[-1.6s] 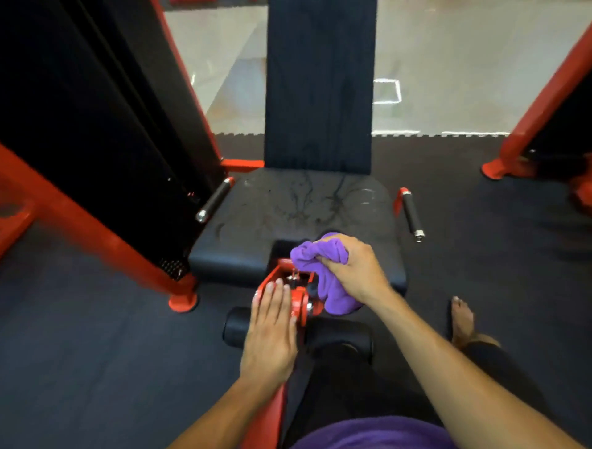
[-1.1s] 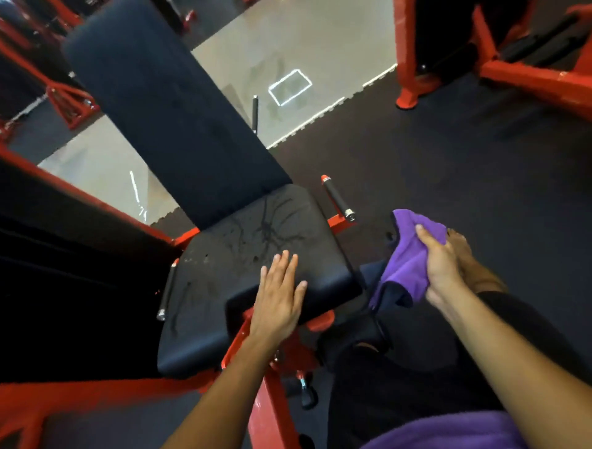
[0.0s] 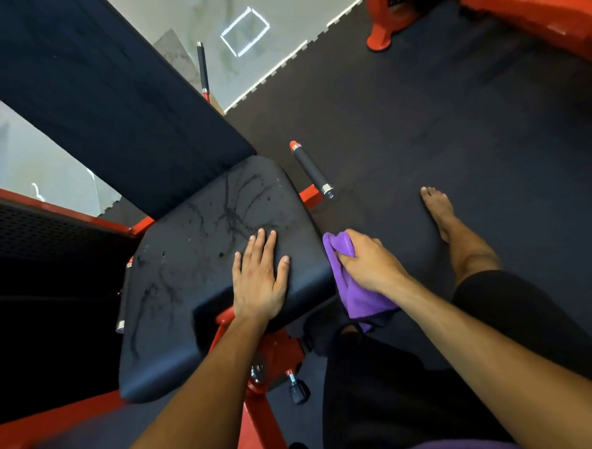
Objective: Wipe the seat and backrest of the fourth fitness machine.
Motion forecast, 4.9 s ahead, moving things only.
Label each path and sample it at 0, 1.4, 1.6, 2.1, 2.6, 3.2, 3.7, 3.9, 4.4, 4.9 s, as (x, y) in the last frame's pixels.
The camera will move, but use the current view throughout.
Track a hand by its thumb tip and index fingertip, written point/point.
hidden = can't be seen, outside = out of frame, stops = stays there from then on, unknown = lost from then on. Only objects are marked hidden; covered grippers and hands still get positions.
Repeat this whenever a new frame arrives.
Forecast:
purple and black cleaning cloth: (352, 280) (227, 169) (195, 163) (154, 115) (204, 127) (225, 100) (193, 168) (204, 182) (197, 250) (309, 191)
left hand: (283, 256)/(270, 232) (180, 209)/(186, 163) (129, 172)/(137, 137) (46, 65)/(54, 60) (90, 51)/(40, 7) (201, 79)/(189, 68) (69, 33)/(75, 94) (70, 91)/(77, 109) (82, 165)/(107, 113) (290, 219)/(287, 174)
right hand: (344, 249)/(345, 252) (183, 26)/outside (154, 38)/(164, 1) (129, 56)/(130, 14) outside outside outside outside (167, 11)/(160, 56) (275, 41)/(272, 82)

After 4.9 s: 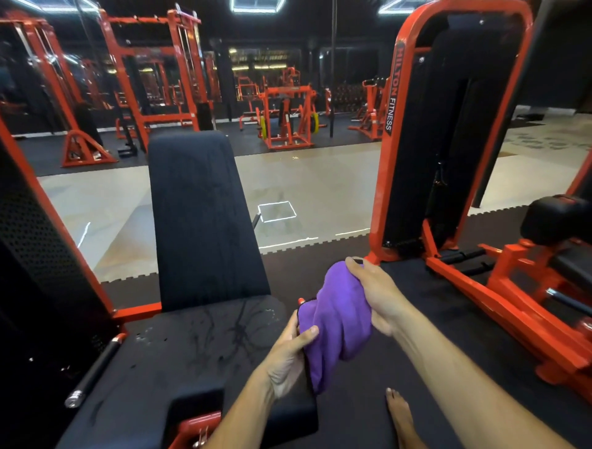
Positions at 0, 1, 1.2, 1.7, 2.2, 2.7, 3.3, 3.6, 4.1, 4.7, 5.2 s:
purple and black cleaning cloth: (336, 319) (323, 278) (327, 290) (321, 287) (320, 394) (298, 369) (296, 375) (292, 342) (302, 368) (293, 329) (294, 323)
left hand: (322, 330)/(321, 309) (294, 295)/(294, 269) (291, 284)/(291, 251) (273, 289)/(288, 270) (275, 379)/(281, 360) (244, 355)/(242, 339) (232, 351)/(226, 336) (233, 352)/(229, 334) (243, 345)/(231, 332) (260, 329)/(252, 314) (258, 328)/(250, 313)
right hand: (347, 258)/(338, 268) (363, 278)/(357, 253) (364, 266)/(358, 234) (370, 274)/(357, 258) (329, 344)/(326, 366) (285, 396)/(291, 387) (293, 401)/(285, 385) (283, 337)/(291, 325) (300, 365)/(303, 345) (291, 319)/(295, 314) (293, 320)/(287, 318)

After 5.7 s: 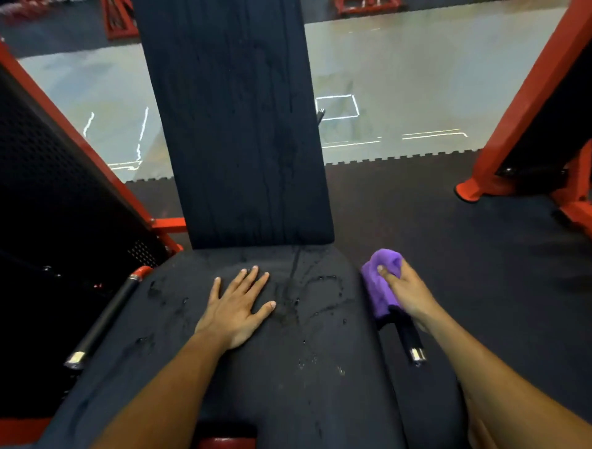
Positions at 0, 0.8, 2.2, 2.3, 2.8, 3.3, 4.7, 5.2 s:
purple and black cleaning cloth: (381, 280) (342, 252) (344, 384) (311, 362) (308, 393) (317, 293) (319, 320) (278, 256)
left hand: (273, 300)/(266, 270) (269, 297)/(265, 267) (222, 348)/(216, 315) (221, 348)/(216, 315) (223, 350)/(216, 316) (245, 320)/(230, 290) stops
right hand: (379, 274)/(373, 269) (344, 253)/(335, 251) (352, 419)/(337, 367) (303, 391)/(296, 343) (307, 416)/(289, 364) (308, 305)/(307, 272) (323, 335)/(308, 305) (273, 268)/(273, 247)

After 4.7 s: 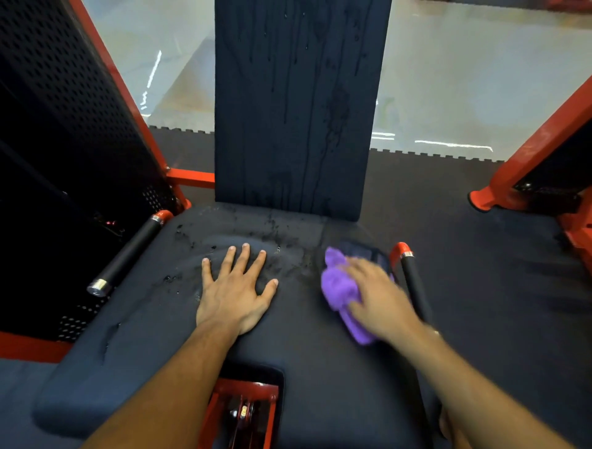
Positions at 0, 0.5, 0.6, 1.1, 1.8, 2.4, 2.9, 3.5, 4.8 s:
purple and black cleaning cloth: (348, 289) (306, 222) (302, 218) (304, 270) (314, 287) (266, 221) (251, 271) (268, 217) (189, 311)
left hand: (274, 277)/(261, 246) (273, 273)/(260, 243) (273, 273)/(260, 242) (269, 273)/(260, 243) (262, 277)/(254, 245) (202, 294)/(196, 260) (203, 295)/(198, 265) (203, 293)/(196, 259) (115, 364)/(115, 324)
right hand: (351, 303)/(337, 273) (300, 233)/(302, 213) (299, 220)/(303, 208) (298, 283)/(295, 250) (308, 299)/(301, 266) (254, 227)/(260, 209) (240, 292)/(241, 254) (260, 223)/(261, 204) (181, 342)/(169, 300)

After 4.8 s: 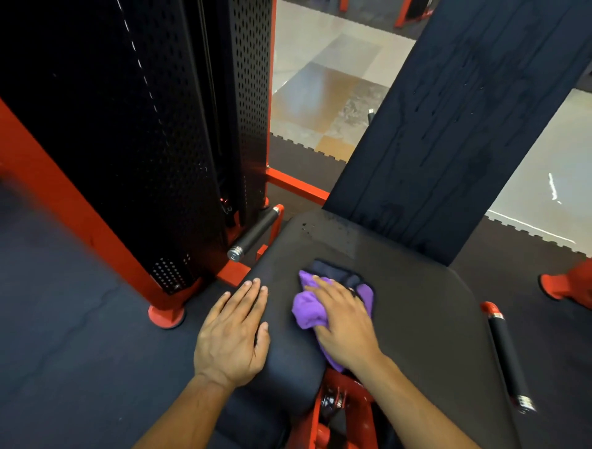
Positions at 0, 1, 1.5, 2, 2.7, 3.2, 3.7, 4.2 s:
purple and black cleaning cloth: (326, 301) (346, 264) (341, 233) (326, 220) (298, 220) (320, 227) (301, 300) (280, 240)
left hand: (262, 323)/(261, 290) (302, 304)/(295, 273) (295, 304)/(293, 275) (295, 308)/(294, 277) (289, 307)/(293, 278) (291, 304)/(293, 279) (305, 383)/(285, 340) (302, 384)/(282, 339)
right hand: (319, 324)/(306, 285) (335, 266)/(338, 240) (332, 244)/(335, 224) (320, 215)/(320, 210) (289, 233)/(288, 212) (321, 221)/(313, 216) (303, 332)/(286, 295) (265, 258)/(261, 241)

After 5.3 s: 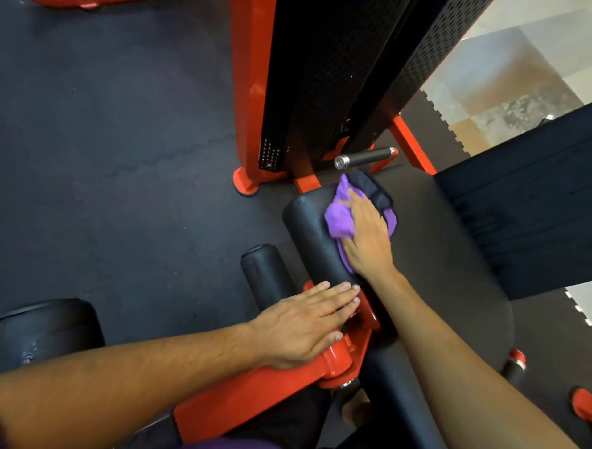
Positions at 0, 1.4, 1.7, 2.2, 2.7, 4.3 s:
purple and black cleaning cloth: (353, 213) (441, 362) (443, 282) (425, 166) (417, 163) (386, 158)
left hand: (338, 328)/(353, 294) (335, 310)/(350, 278) (340, 237)/(349, 213) (357, 221)/(366, 203) (352, 219)/(362, 203) (344, 254)/(363, 228)
right hand: (343, 229)/(341, 200) (444, 357)/(448, 328) (450, 287)/(440, 259) (426, 163)/(422, 162) (406, 159)/(414, 166) (369, 151)/(392, 157)

